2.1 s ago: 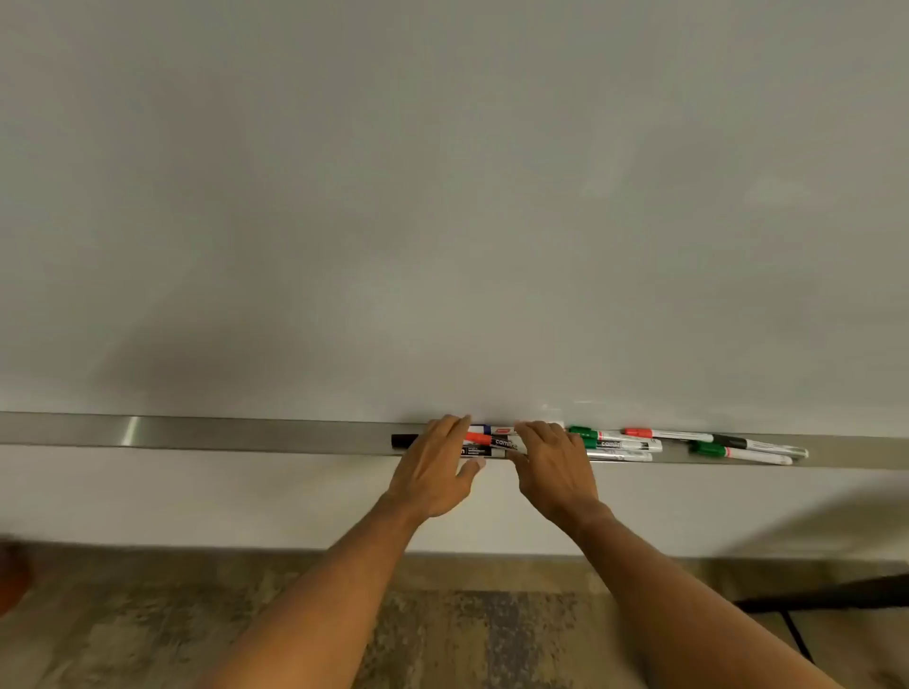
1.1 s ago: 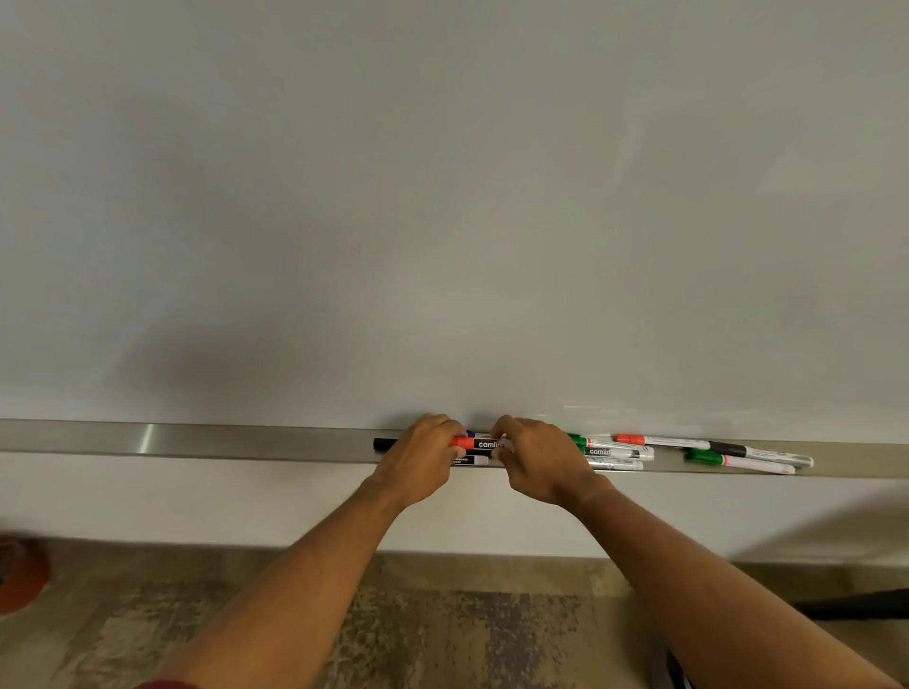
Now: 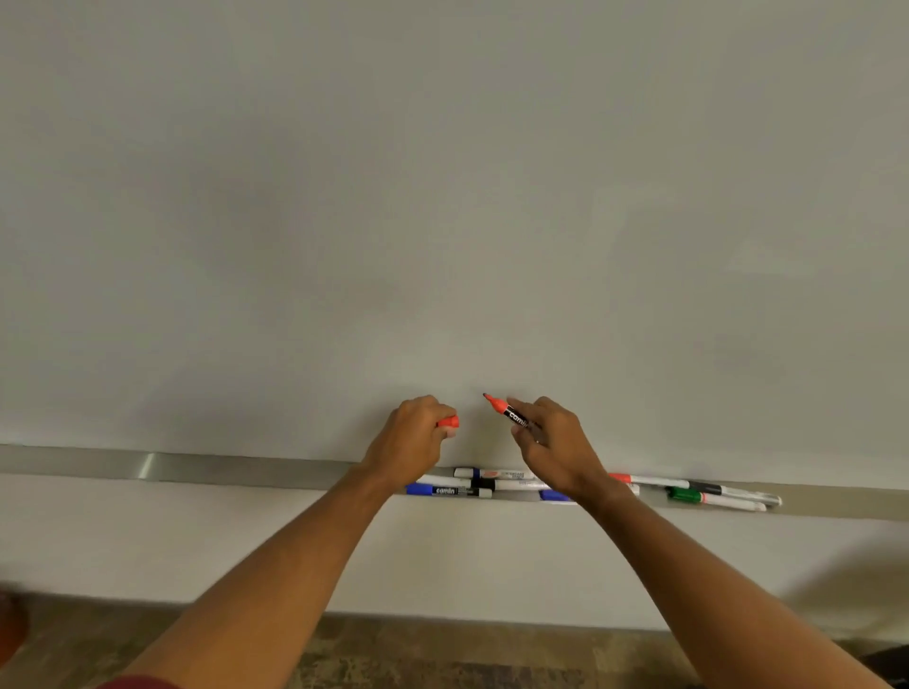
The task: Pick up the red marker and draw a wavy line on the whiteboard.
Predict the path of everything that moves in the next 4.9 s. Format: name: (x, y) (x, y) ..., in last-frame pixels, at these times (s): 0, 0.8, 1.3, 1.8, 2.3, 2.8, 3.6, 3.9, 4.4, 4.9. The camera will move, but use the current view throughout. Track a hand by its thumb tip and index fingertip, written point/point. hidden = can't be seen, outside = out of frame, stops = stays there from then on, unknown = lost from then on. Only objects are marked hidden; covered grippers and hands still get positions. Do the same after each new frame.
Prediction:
red marker: (517, 416) (635, 76) outside outside outside outside outside outside outside outside
red marker cap: (449, 422) (472, 87) outside outside outside outside outside outside outside outside
left hand: (448, 420)/(453, 414) (469, 91)/(459, 62) outside outside outside outside outside outside outside outside
right hand: (519, 418)/(506, 395) (620, 79)/(631, 45) outside outside outside outside outside outside outside outside

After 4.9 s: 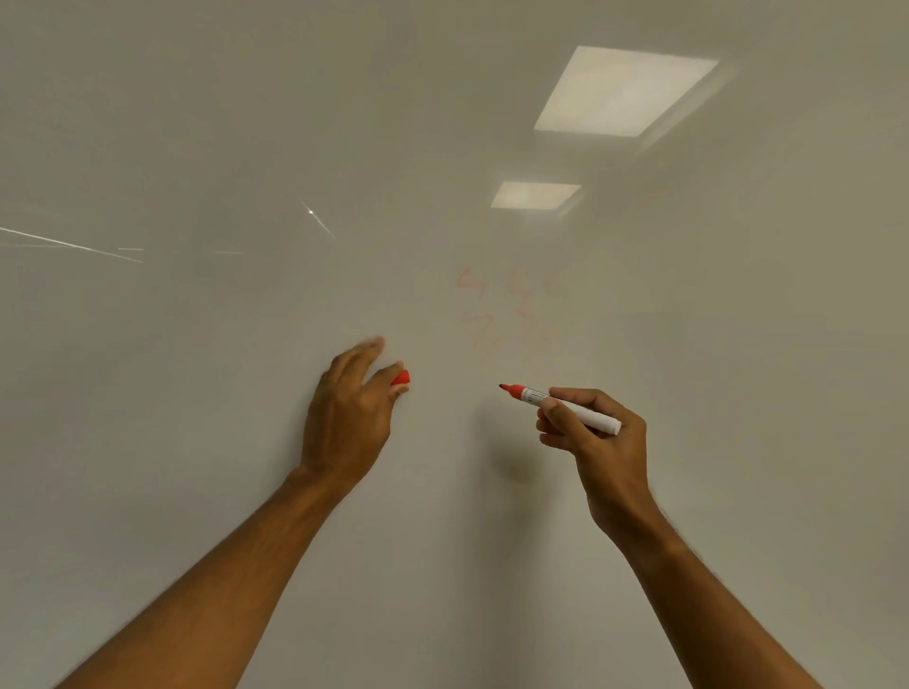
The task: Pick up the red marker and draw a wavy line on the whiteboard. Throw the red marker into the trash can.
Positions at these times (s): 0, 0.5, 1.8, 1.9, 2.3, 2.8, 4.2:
red marker: (562, 408) (501, 528) (484, 649) (496, 664) outside outside outside
red marker cap: (401, 378) (413, 509) (448, 640) (462, 648) outside outside outside
left hand: (397, 387)/(393, 367) (415, 529)/(415, 501) (443, 659)/(442, 635) (465, 687)/(459, 637) outside outside outside
right hand: (551, 404)/(548, 398) (493, 534)/(487, 523) (489, 665)/(483, 633) (505, 686)/(502, 658) outside outside outside

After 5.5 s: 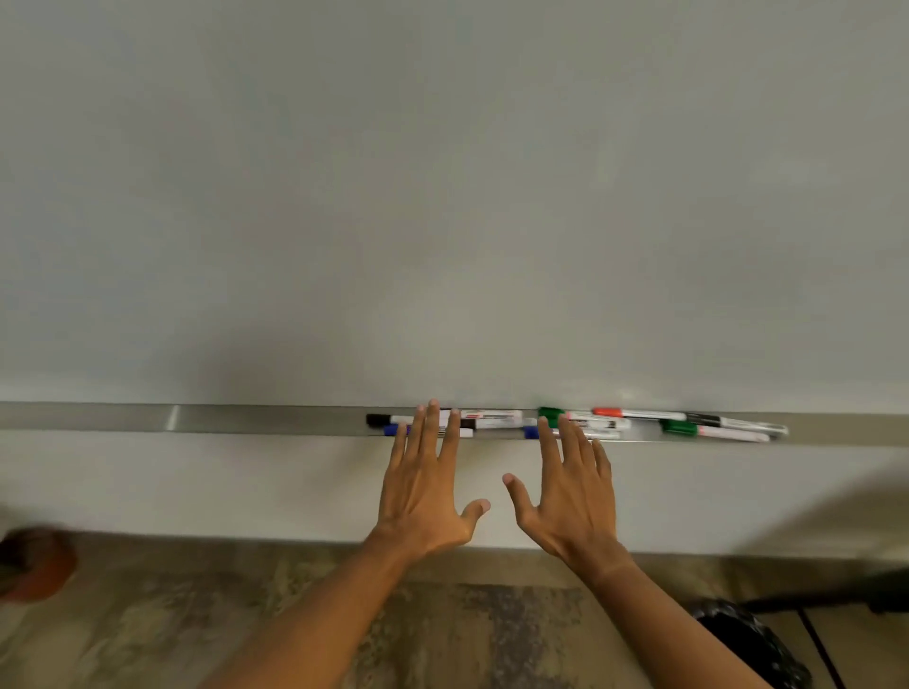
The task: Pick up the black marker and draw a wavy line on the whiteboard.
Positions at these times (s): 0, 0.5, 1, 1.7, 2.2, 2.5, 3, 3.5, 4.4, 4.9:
black marker: (405, 420) (405, 420) (406, 423) (415, 403) (510, 371) (520, 357) (553, 229) outside outside outside
black marker cap: (378, 420) (378, 420) (382, 421) (391, 399) (379, 379) (422, 359) (428, 191) outside outside outside
left hand: (487, 492)/(445, 406) (380, 435)/(363, 388) (365, 429)/(381, 416) (386, 403)/(396, 395) (392, 385)/(394, 380) (425, 364)/(425, 344) (425, 184)/(420, 165) outside outside outside
right hand: (500, 469)/(536, 423) (420, 427)/(418, 416) (422, 418)/(412, 417) (411, 403)/(408, 398) (512, 379)/(504, 376) (515, 360)/(508, 343) (548, 228)/(543, 212) outside outside outside

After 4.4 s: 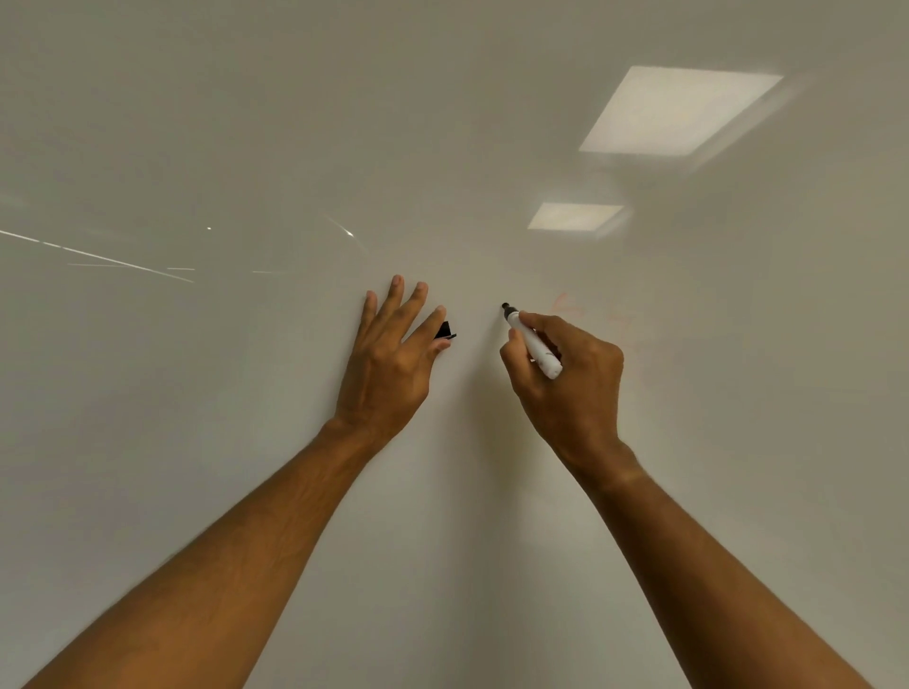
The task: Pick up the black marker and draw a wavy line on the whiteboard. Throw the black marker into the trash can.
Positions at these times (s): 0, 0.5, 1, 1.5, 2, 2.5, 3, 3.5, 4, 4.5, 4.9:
black marker: (533, 342) (546, 445) (566, 369) (610, 450) (586, 529) outside outside outside outside outside outside
black marker cap: (445, 331) (445, 332) (445, 334) (447, 340) (486, 497) outside outside outside outside outside outside
left hand: (441, 338)/(434, 304) (438, 341)/(433, 305) (439, 342)/(433, 307) (438, 349)/(433, 318) (483, 515)/(483, 488) outside outside outside outside outside outside
right hand: (515, 331)/(514, 321) (536, 423)/(527, 433) (565, 356)/(557, 354) (591, 445)/(587, 440) (602, 551)/(588, 540) outside outside outside outside outside outside

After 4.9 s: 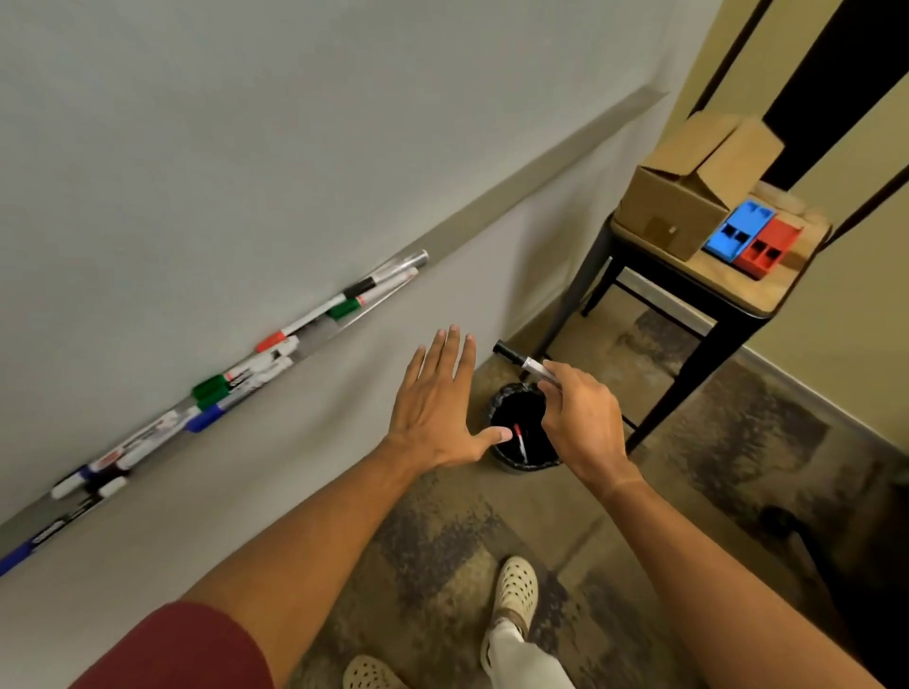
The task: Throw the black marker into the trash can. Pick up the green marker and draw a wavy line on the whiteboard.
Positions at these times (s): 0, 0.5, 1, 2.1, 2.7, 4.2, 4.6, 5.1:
black marker: (531, 365) (561, 396) (536, 380) hidden hidden hidden hidden hidden
black marker cap: (508, 352) (546, 389) hidden hidden hidden hidden hidden hidden
green marker: (243, 368) (243, 368) (243, 368) (243, 368) (243, 368) (163, 375) (127, 360) (170, 312)
green marker cap: (209, 386) (209, 386) (209, 386) (209, 386) (209, 386) (124, 398) (88, 388) outside
left hand: (512, 426)/(468, 329) (544, 428)/(511, 355) (524, 414)/(499, 350) (360, 423)/(269, 356) (237, 452)/(134, 397) (89, 409)/(109, 391) (53, 401)/(69, 397) outside
right hand: (551, 382)/(547, 368) (581, 418)/(579, 401) (555, 397)/(573, 379) (346, 396)/(354, 344) (272, 388)/(254, 359) (158, 388)/(133, 372) (148, 381)/(103, 358) (155, 323)/(148, 320)

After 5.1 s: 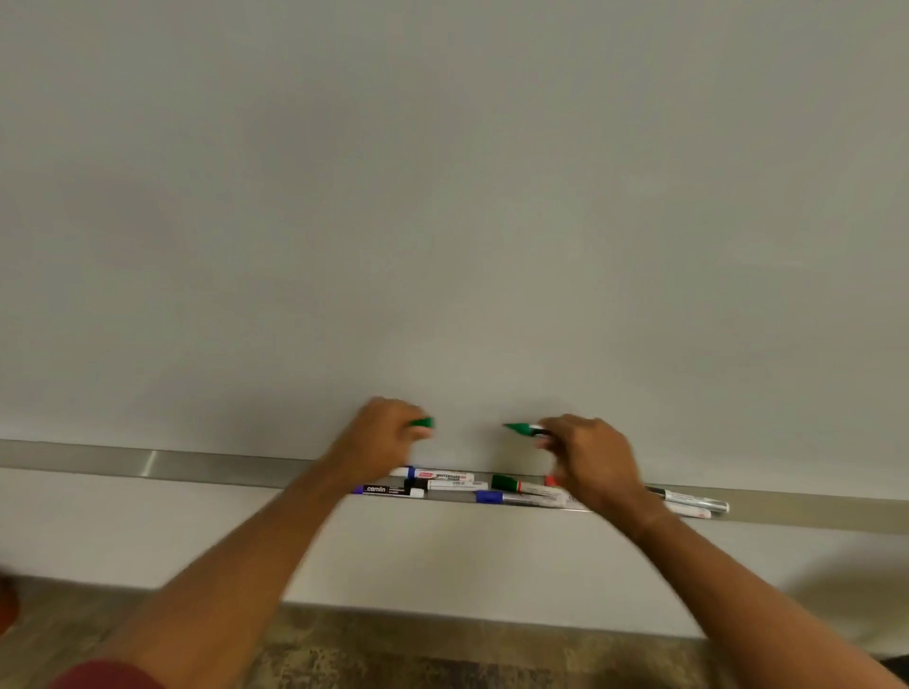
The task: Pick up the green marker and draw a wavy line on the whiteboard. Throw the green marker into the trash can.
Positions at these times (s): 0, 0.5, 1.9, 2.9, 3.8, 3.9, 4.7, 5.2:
green marker: (544, 432) (529, 397) outside outside (629, 117) (614, 188) (548, 341) (519, 368)
green marker cap: (422, 423) (456, 384) outside outside (471, 89) (478, 172) (471, 324) (479, 364)
left hand: (434, 427)/(422, 435) (460, 388)/(462, 386) outside outside (466, 89)/(465, 46) (475, 167)/(473, 135) (465, 323)/(467, 308) (469, 362)/(475, 353)
right hand: (546, 440)/(542, 434) (533, 408)/(524, 380) outside outside (660, 102)/(631, 90) (621, 167)/(600, 149) (545, 338)/(531, 323) (524, 373)/(515, 357)

